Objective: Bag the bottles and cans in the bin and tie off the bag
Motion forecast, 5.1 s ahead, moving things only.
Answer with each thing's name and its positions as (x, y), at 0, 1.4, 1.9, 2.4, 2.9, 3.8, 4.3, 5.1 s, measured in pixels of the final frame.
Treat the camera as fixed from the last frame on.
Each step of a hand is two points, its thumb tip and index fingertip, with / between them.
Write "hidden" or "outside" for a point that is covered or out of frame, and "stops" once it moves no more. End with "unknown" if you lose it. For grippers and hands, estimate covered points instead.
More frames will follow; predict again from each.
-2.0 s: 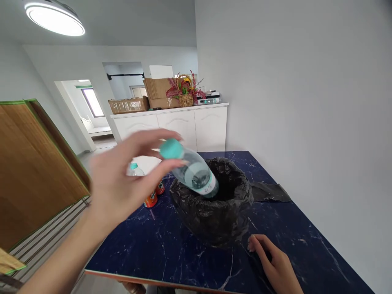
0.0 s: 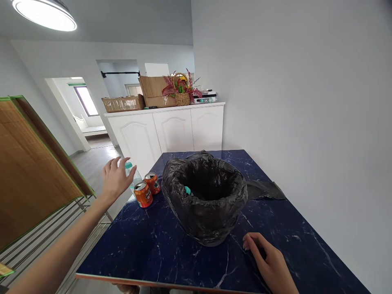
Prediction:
clear plastic bottle with teal cap: (135, 180) (210, 187) (205, 199) stops
orange soda can: (153, 184) (153, 184) (153, 184) (153, 184) (156, 184) (203, 179) (203, 191) (203, 191)
orange soda can: (143, 195) (143, 195) (143, 195) (143, 195) (143, 195) (143, 195) (143, 195) (186, 163)
left hand: (137, 166)/(132, 160) (207, 182)/(213, 173) (154, 156)/(156, 148) (157, 180)/(150, 170) (159, 177)/(155, 169) (198, 172)/(193, 154) (156, 181)/(150, 173) (182, 162)/(173, 147)

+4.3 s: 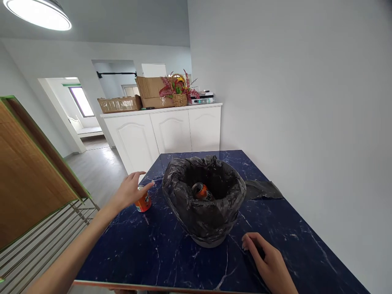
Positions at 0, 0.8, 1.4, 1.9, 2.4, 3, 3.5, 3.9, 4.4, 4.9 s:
orange soda can: (143, 200) (184, 164) (209, 192) stops
left hand: (154, 182)/(148, 174) (180, 163)/(171, 148) (159, 167)/(162, 160) (161, 228)/(156, 213) (159, 234)/(157, 216) (158, 235)/(156, 217) (158, 236)/(156, 217) (158, 236)/(156, 216) (158, 236)/(157, 216) (161, 231)/(162, 219)
right hand: (245, 239)/(242, 242) (245, 238)/(242, 242) (245, 240)/(242, 242) (244, 240)/(242, 243) (245, 239)/(244, 244) (244, 239)/(244, 243) (244, 240)/(244, 243) (243, 242)/(243, 242) (243, 229)/(240, 231) (247, 202)/(245, 192)

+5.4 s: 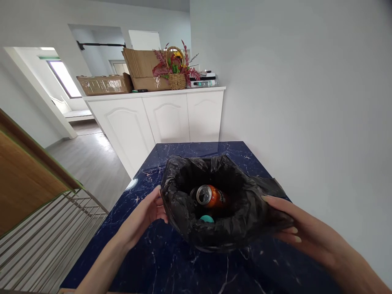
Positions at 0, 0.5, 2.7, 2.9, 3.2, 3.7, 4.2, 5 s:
black trash bag: (217, 204) (215, 196) hidden outside outside outside outside outside
left hand: (162, 188)/(174, 200) (164, 158)/(167, 166) unknown
right hand: (265, 198)/(280, 219) (276, 157)/(260, 161) (163, 152)/(165, 163) (171, 217)/(163, 222) (210, 268)/(198, 267) (253, 279)/(238, 256) outside outside

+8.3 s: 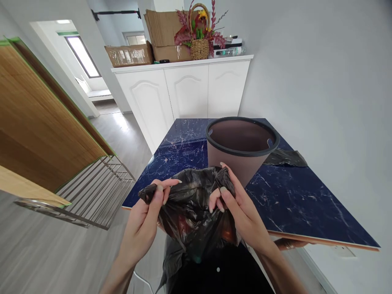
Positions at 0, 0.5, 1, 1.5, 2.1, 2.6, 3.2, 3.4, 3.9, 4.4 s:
black trash bag: (196, 212) (201, 214) (199, 216) (213, 208) (202, 216) (204, 217) (201, 220) (202, 219) (198, 217) (195, 212)
left hand: (163, 187)/(177, 187) (173, 204)/(193, 192) (176, 206)/(200, 183) (192, 233)/(234, 213) (187, 225)/(187, 195) (182, 213)/(186, 220) (183, 217)/(191, 217) (189, 217)/(195, 217) (200, 185)/(203, 186) (178, 176)/(181, 180)
right hand: (224, 188)/(220, 165) (202, 197)/(195, 211) (212, 191)/(205, 184) unknown

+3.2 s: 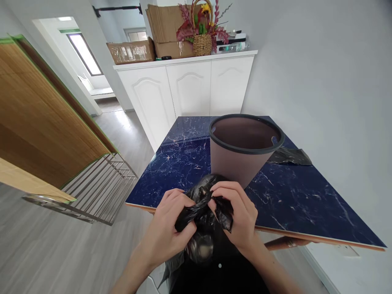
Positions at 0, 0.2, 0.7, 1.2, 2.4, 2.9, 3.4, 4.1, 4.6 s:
black trash bag: (204, 216) (205, 216) (201, 213) (198, 208) (194, 209) hidden hidden (310, 176) (311, 180)
left hand: (187, 214)/(194, 214) (192, 213)/(198, 214) (203, 182)/(206, 183) (181, 173)/(184, 177) (176, 171)/(177, 177) (168, 169)/(177, 174) (187, 179)/(187, 183) (187, 183)/(186, 185) (187, 182)/(186, 184)
right hand: (214, 198)/(212, 197) (216, 195)/(213, 199) (208, 193)/(204, 194) (214, 214)/(210, 206) (201, 209)/(200, 211) unknown

